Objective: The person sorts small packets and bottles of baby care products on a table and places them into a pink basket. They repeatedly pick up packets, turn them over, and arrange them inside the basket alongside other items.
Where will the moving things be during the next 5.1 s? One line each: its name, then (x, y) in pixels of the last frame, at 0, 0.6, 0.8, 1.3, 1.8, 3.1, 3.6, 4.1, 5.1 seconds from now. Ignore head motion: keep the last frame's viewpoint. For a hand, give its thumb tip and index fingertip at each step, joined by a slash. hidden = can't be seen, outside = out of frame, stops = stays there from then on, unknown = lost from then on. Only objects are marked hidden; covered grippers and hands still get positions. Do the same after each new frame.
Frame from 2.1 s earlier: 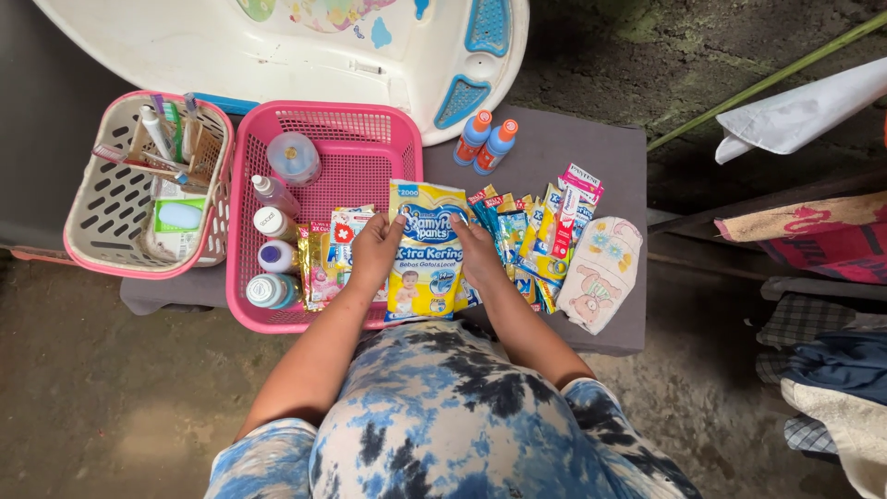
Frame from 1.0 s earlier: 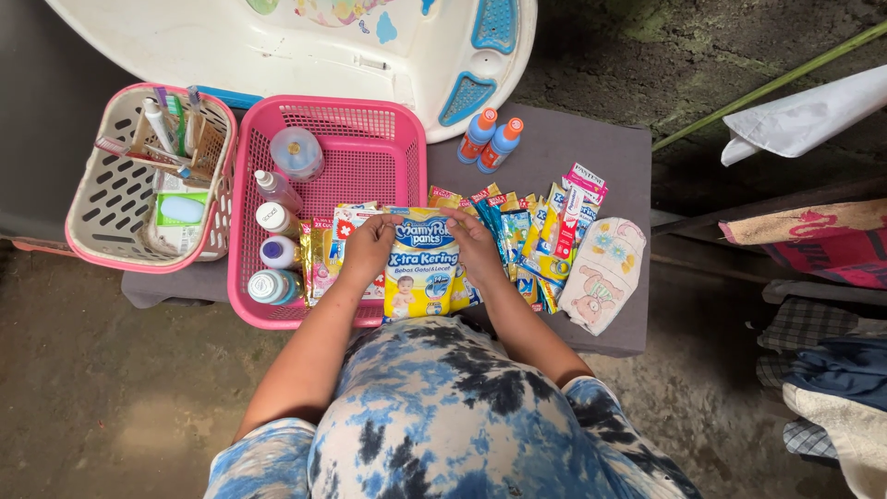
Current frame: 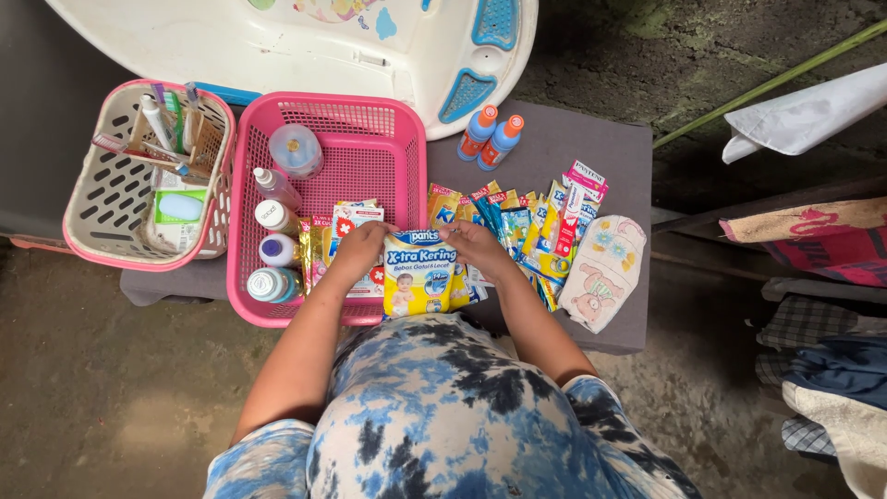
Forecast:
left hand: (380, 226)/(393, 229) (385, 244)/(398, 232) (382, 240)/(391, 233) (380, 240)/(391, 242) (383, 236)/(394, 239) (407, 234)/(397, 235) (388, 229)/(395, 242) (387, 226)/(395, 240) (420, 230)/(408, 230)

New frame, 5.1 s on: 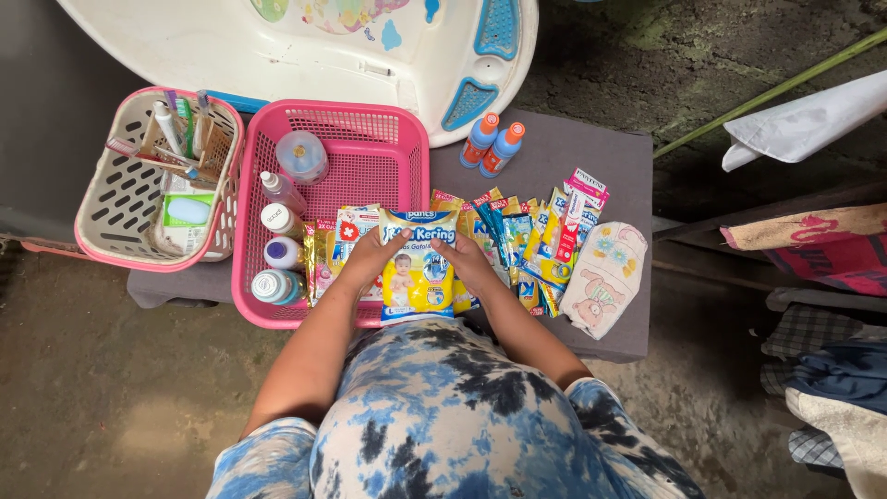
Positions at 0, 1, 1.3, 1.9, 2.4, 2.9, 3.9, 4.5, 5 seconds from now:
yellow MamyPoko diaper packet: (417, 265) (414, 256) (409, 239) (410, 233) (416, 226) (436, 244) (435, 243) (430, 245) (427, 250)
left hand: (421, 230)/(409, 231) (415, 231)/(408, 227) (407, 218)/(401, 213) (407, 218)/(403, 212) (408, 227)/(408, 216) (425, 265)/(432, 245) (420, 274)/(434, 257) (418, 267)/(422, 251) (415, 265)/(412, 253)
right hand: (430, 241)/(426, 242) (427, 245)/(424, 235) (421, 265)/(419, 249) (424, 261)/(432, 255) (432, 240)/(432, 232) (460, 218)/(442, 213) (447, 245)/(438, 229) (443, 253)/(433, 242) (446, 255)/(436, 249)

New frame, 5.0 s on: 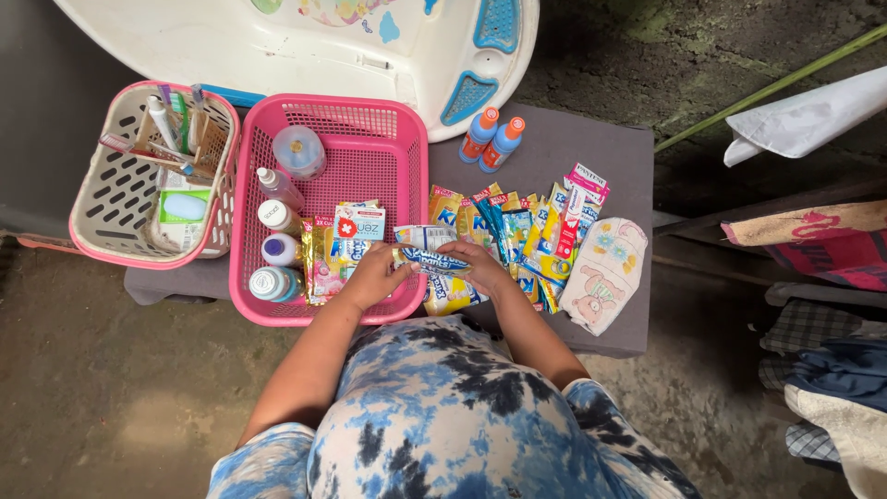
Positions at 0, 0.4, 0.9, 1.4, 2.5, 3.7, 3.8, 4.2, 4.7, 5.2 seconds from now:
left hand: (417, 265)/(414, 252) (420, 255)/(410, 248) (420, 246)/(407, 242) (421, 241)/(405, 240) (423, 234)/(413, 246) (421, 234)/(400, 221) (422, 235)/(399, 222) (424, 238)/(399, 225) (409, 232)/(399, 228) (392, 229)/(397, 233)
right hand: (447, 253)/(437, 247) (452, 243)/(437, 244) (468, 238)/(440, 236) (445, 237)/(439, 234) (444, 236)/(459, 220) (443, 254)/(463, 203) (444, 255)/(462, 205) (453, 231)/(450, 215) (450, 228)/(445, 229) (447, 225)/(447, 234)

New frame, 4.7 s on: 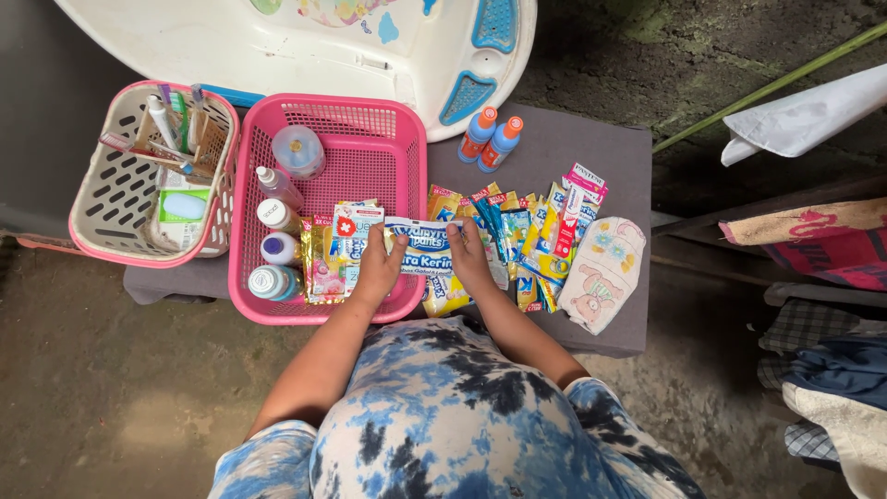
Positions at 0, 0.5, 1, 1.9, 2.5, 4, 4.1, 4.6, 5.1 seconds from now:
yellow MamyPoko diaper packet: (423, 247) (421, 249) (421, 250) (420, 252) (420, 261) (422, 270) (421, 270) (419, 267) (420, 262)
left hand: (407, 231)/(396, 227) (389, 229)/(395, 232) (389, 228)/(396, 235) (388, 223)/(391, 228) (403, 229)/(400, 231) (411, 226)/(408, 231) stops
right hand: (447, 227)/(442, 229) (444, 225)/(444, 233) (451, 223)/(446, 238) (449, 230)/(446, 224) (430, 225)/(428, 224) (416, 233)/(419, 239) (416, 232)/(420, 240) (418, 230)/(421, 240) (429, 226)/(428, 236)

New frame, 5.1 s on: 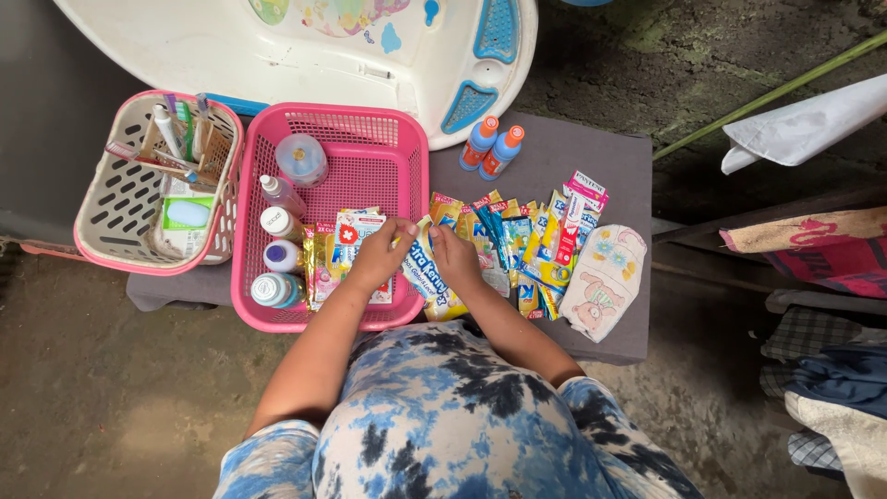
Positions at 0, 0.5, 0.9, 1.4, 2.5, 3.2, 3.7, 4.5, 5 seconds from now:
yellow MamyPoko diaper packet: (423, 266) (423, 265) (423, 265) (423, 261) (430, 235) (431, 235) (429, 236) (418, 251) (413, 251)
left hand: (415, 226)/(411, 227) (413, 226)/(410, 237) (410, 220)/(408, 236) (405, 215)/(403, 225) (454, 259)/(427, 247) (442, 264)/(422, 254) (446, 262)/(421, 254) (414, 222)/(404, 232) (404, 222)/(399, 229)
right hand: (432, 231)/(431, 241) (433, 230)/(432, 240) (433, 229)/(430, 240) (434, 226)/(431, 239) (457, 207)/(445, 219) (455, 208)/(444, 213) (454, 207)/(444, 213) (440, 219)/(432, 225) (435, 220)/(428, 227)

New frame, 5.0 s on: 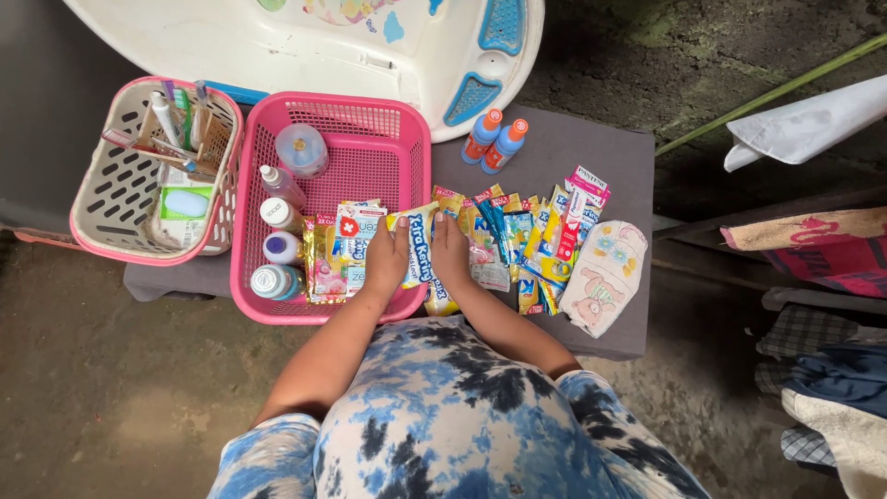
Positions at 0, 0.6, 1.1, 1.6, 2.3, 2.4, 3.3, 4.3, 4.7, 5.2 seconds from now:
yellow MamyPoko diaper packet: (414, 245) (406, 228) (421, 214) (405, 218) (401, 227) (400, 226) stops
left hand: (406, 215)/(401, 222) (392, 193)/(382, 201) (370, 205)/(371, 197) (368, 239)/(372, 221) (371, 240)/(376, 223) (370, 239)/(376, 223) (358, 241)/(374, 223) stops
right hand: (437, 213)/(429, 220) (419, 212)/(419, 213) (433, 205)/(444, 200) (412, 210)/(420, 201) (402, 228)/(403, 213) (403, 229)/(402, 212) (395, 237)/(395, 219) (401, 234)/(397, 219) (398, 235)/(397, 220) (400, 235)/(398, 231)

